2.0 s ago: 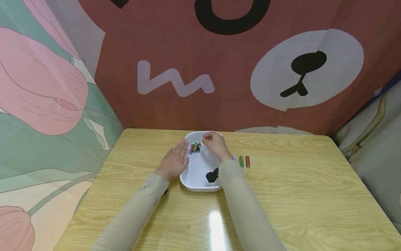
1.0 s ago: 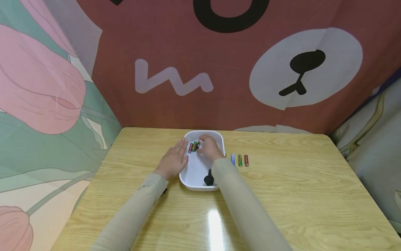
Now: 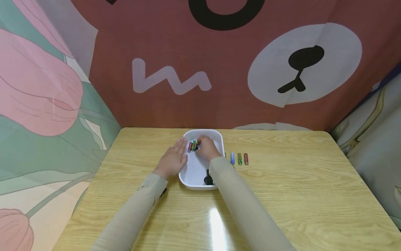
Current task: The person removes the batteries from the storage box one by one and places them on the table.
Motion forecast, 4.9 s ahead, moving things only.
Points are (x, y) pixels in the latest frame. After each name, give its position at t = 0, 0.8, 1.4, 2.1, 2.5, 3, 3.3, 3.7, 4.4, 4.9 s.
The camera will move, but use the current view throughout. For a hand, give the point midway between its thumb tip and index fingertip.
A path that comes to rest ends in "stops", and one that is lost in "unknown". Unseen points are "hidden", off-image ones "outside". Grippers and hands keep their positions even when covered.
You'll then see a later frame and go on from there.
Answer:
black and orange battery: (198, 145) (198, 145) (197, 143) (195, 140) (196, 139) (201, 138) (205, 138) (210, 142) (223, 146) (228, 149)
right hand: (198, 147) (198, 146) (197, 145) (196, 140) (198, 139) (201, 138) (205, 138) (210, 141) (224, 146) (229, 149)

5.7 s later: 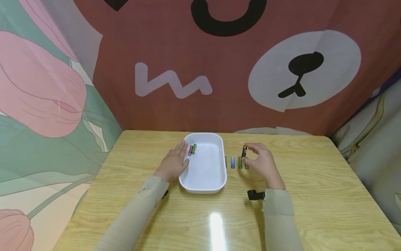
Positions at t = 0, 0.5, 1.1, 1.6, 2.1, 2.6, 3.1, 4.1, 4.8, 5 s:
black and orange battery: (244, 151) (253, 154) (255, 159) (255, 163) stops
right hand: (246, 151) (255, 153) (256, 159) (256, 162) (256, 163) (255, 163) (255, 163) (256, 160) (247, 155) (242, 154)

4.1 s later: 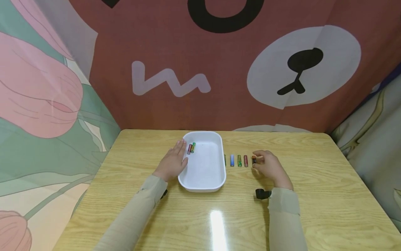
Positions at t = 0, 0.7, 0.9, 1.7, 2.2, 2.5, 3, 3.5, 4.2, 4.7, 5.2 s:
right hand: (255, 158) (246, 154) (241, 153) (215, 145) (208, 142) (204, 140) (200, 140) (197, 143) (197, 143) (195, 145) (195, 147)

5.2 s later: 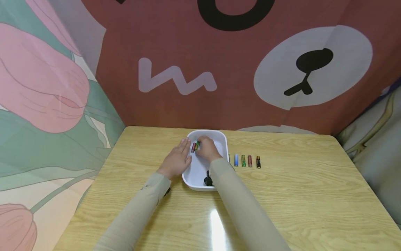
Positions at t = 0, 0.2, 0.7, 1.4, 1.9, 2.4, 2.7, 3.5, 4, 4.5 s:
green and gold battery: (197, 146) (198, 146) (197, 145) (197, 144) (196, 143) (197, 141) (199, 139) (203, 141) (207, 141) (216, 142)
right hand: (199, 146) (199, 146) (198, 147) (198, 145) (196, 144) (198, 141) (199, 139) (204, 140) (208, 140) (218, 141)

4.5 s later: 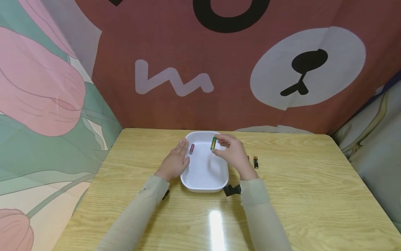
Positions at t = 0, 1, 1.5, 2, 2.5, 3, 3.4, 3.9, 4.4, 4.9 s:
green and gold battery: (214, 143) (236, 145) (245, 146) (255, 147) (260, 150) (263, 154) (264, 158) (263, 161) stops
right hand: (215, 142) (237, 146) (248, 146) (257, 147) (263, 150) (266, 154) (265, 156) (265, 160) stops

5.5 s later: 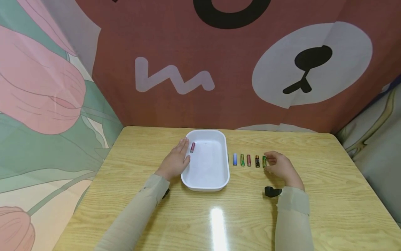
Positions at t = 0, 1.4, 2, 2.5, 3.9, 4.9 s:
right hand: (266, 161) (262, 148) (252, 146) (240, 144) (202, 136) (199, 143)

